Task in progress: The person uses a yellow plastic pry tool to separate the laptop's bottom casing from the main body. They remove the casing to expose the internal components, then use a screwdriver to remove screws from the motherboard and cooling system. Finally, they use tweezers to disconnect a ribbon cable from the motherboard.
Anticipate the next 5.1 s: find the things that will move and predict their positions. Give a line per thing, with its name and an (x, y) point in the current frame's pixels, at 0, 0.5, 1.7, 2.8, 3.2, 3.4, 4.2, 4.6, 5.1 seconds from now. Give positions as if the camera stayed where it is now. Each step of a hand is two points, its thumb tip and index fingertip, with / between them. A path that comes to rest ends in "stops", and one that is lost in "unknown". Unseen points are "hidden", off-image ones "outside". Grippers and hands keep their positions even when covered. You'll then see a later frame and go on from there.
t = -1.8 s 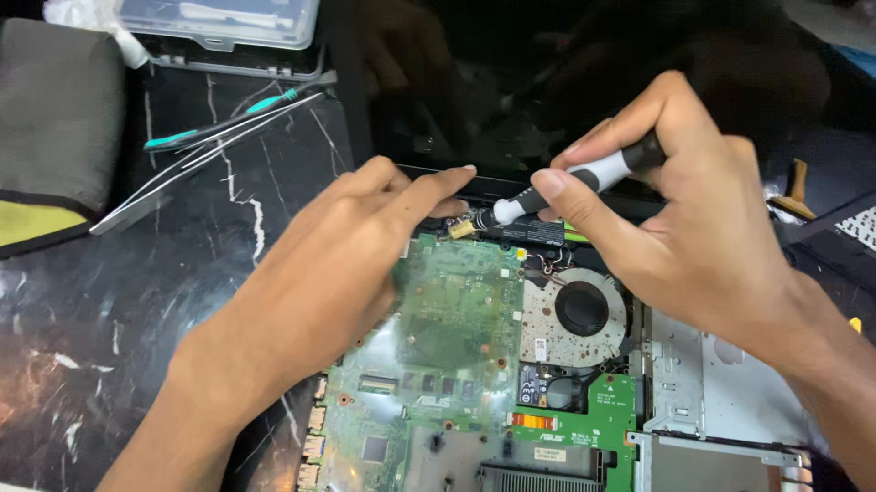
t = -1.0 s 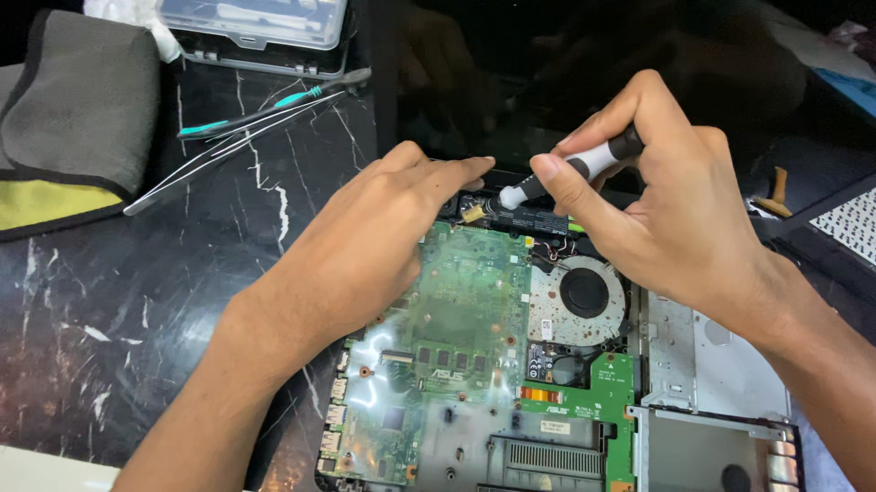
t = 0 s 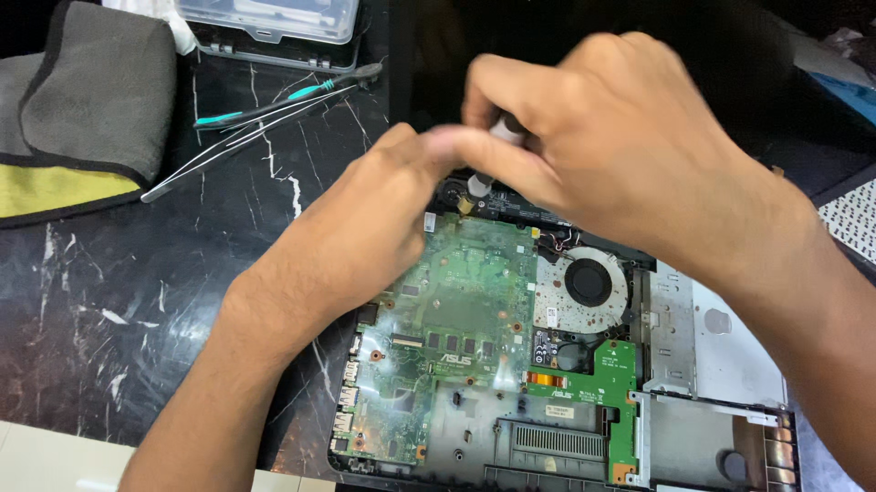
black and white screwdriver: (493, 157) (497, 131) (494, 162) hidden hidden hidden hidden (530, 169) (696, 219)
left hand: (391, 206)/(478, 164) (410, 159)/(468, 118) (506, 169)/(485, 150) (507, 169)/(525, 121) (495, 159)/(505, 117) (498, 155)/(444, 151) (503, 151)/(470, 166) (469, 237)/(474, 152) (521, 276)/(512, 235)
right hand: (445, 148)/(486, 125) (469, 136)/(467, 89) (492, 102)/(457, 26) (478, 101)/(450, 30) (471, 98)/(438, 33) (467, 107)/(444, 29) (494, 118)/(462, 43) (510, 178)/(514, 91) (764, 202)/(793, 198)

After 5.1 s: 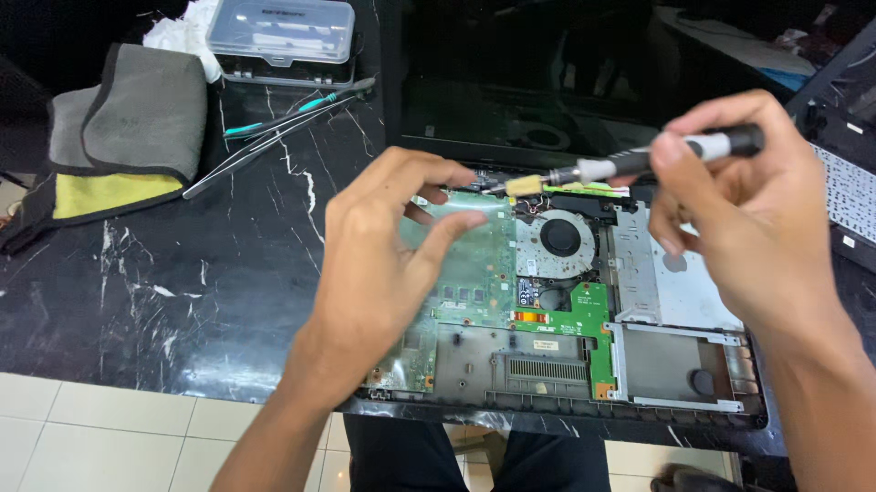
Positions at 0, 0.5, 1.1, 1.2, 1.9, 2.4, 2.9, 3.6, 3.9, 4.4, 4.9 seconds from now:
black and white screwdriver: (616, 165) (683, 201) (707, 244) (712, 246) (875, 298) outside (832, 376) (797, 346) stops
yellow plastic pry tool: (763, 261) (763, 261) (763, 261) (763, 261) (763, 261) (763, 261) (763, 261) (765, 261) (781, 235) (642, 216) (621, 226)
left hand: (483, 214)/(472, 183) (544, 225)/(550, 219) (644, 290)/(673, 303) (649, 289)/(678, 305) outside outside (747, 302)/(772, 311) (761, 353)/(806, 342) (753, 325)/(766, 295) (598, 263)/(619, 232) (550, 260)/(579, 245)
right hand: (655, 141)/(678, 138) (752, 183)/(761, 192) (791, 232)/(797, 258) (797, 235)/(804, 260) outside outside (865, 396)/(870, 405) (787, 289)/(805, 290) (792, 271)/(810, 273) (598, 251)/(607, 232) (611, 245)/(622, 227)

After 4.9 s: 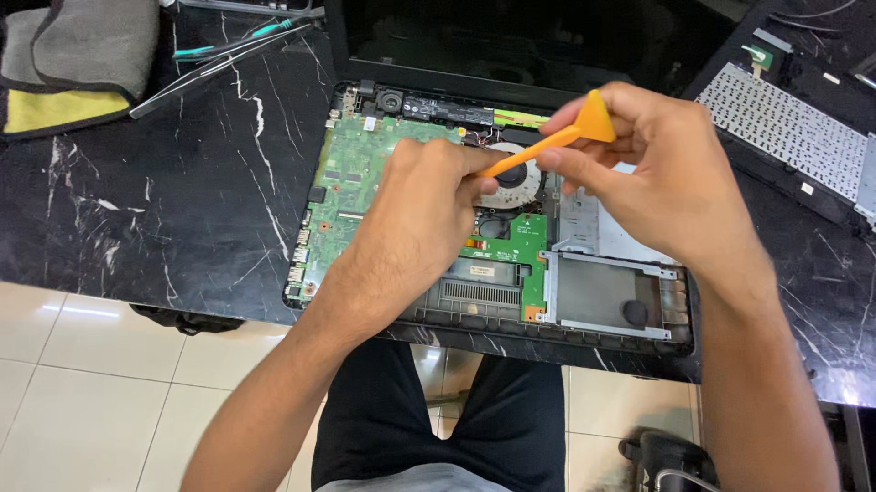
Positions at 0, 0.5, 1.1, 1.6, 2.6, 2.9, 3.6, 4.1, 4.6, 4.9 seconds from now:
yellow plastic pry tool: (550, 142) (589, 125) (411, 114) (353, 116) (631, 205) (639, 213) (633, 208) stops
metal tweezers: (170, 92) (170, 92) (170, 92) (168, 145) (594, 204) (648, 156) (667, 91) (618, 100) stops
left hand: (483, 180)/(513, 166) (494, 133)/(491, 118) (297, 119)/(293, 92) (234, 136)/(234, 113) (586, 154)/(578, 158) (599, 111)/(583, 126) (578, 75)/(553, 75) (475, 142)/(544, 111) (468, 159)/(538, 112) (456, 142)/(526, 99)
right hand: (538, 160)/(549, 141) (610, 122)/(598, 118) (394, 99)/(388, 109) (329, 106)/(327, 114) (643, 210)/(671, 187) (633, 212)/(663, 158) (628, 93)/(619, 95) (603, 110)/(590, 123) stops

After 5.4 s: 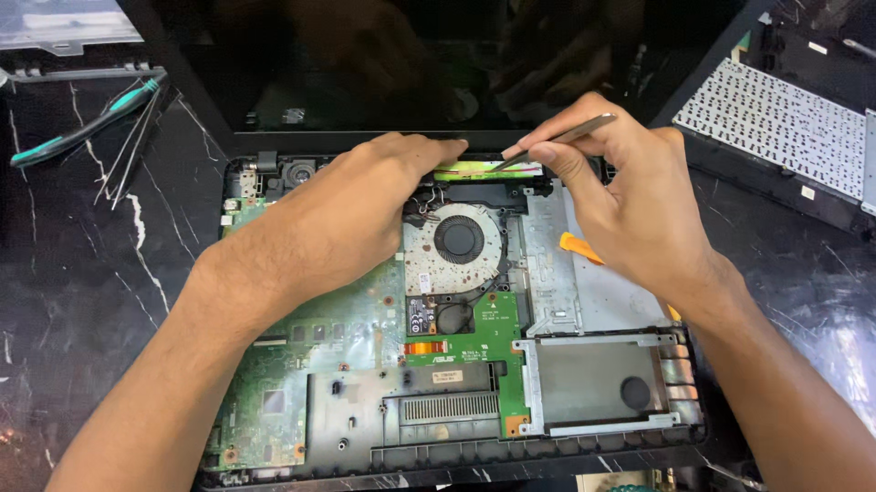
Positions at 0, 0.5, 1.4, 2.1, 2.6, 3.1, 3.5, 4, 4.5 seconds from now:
metal tweezers: (554, 142) (529, 143) (582, 132) (539, 140) (521, 120) (534, 131) (582, 134) (573, 132) (570, 189)
left hand: (369, 202)/(459, 141) (355, 201)/(453, 140) (395, 186)/(455, 143) (383, 158)/(437, 138) (271, 145)/(384, 98) (315, 160)/(411, 121) (364, 151)/(420, 130) (380, 163)/(429, 147) (396, 181)/(443, 155)
right hand: (535, 137)/(522, 152) (515, 141)/(506, 147) (561, 135)/(560, 139) (513, 142)/(514, 149) (488, 127)/(489, 128) (509, 131)/(509, 140) (553, 135)/(556, 136) (546, 136)/(547, 143) (572, 179)/(543, 181)

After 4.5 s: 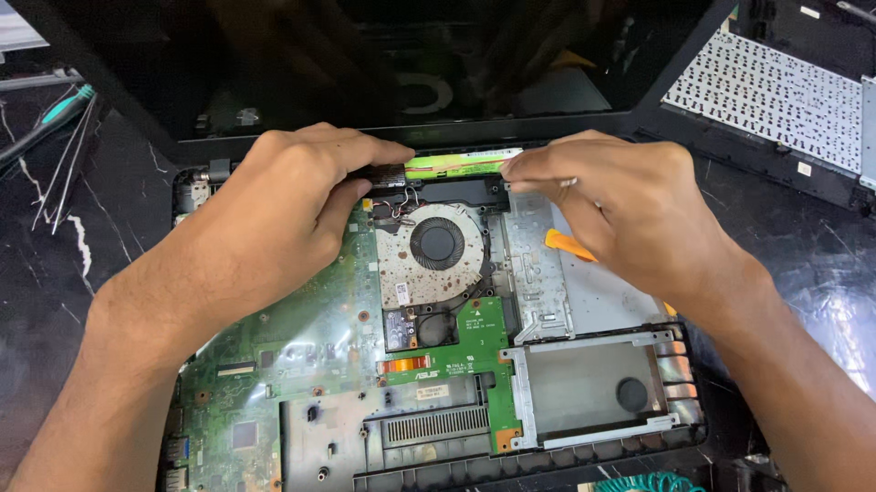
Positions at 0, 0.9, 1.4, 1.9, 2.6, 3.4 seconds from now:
metal tweezers: (550, 183) (564, 213) (620, 193) (690, 167) (635, 155) hidden
left hand: (360, 185)/(410, 153) (450, 185)/(522, 152) (480, 162)/(505, 166) (484, 156)/(518, 142) (440, 188)/(511, 106) (448, 172)/(500, 137)
right hand: (552, 172)/(520, 176) (550, 200)/(532, 205) (553, 220)/(535, 213) (670, 171)/(690, 144) (647, 179)/(658, 165) (514, 161)/(512, 135)

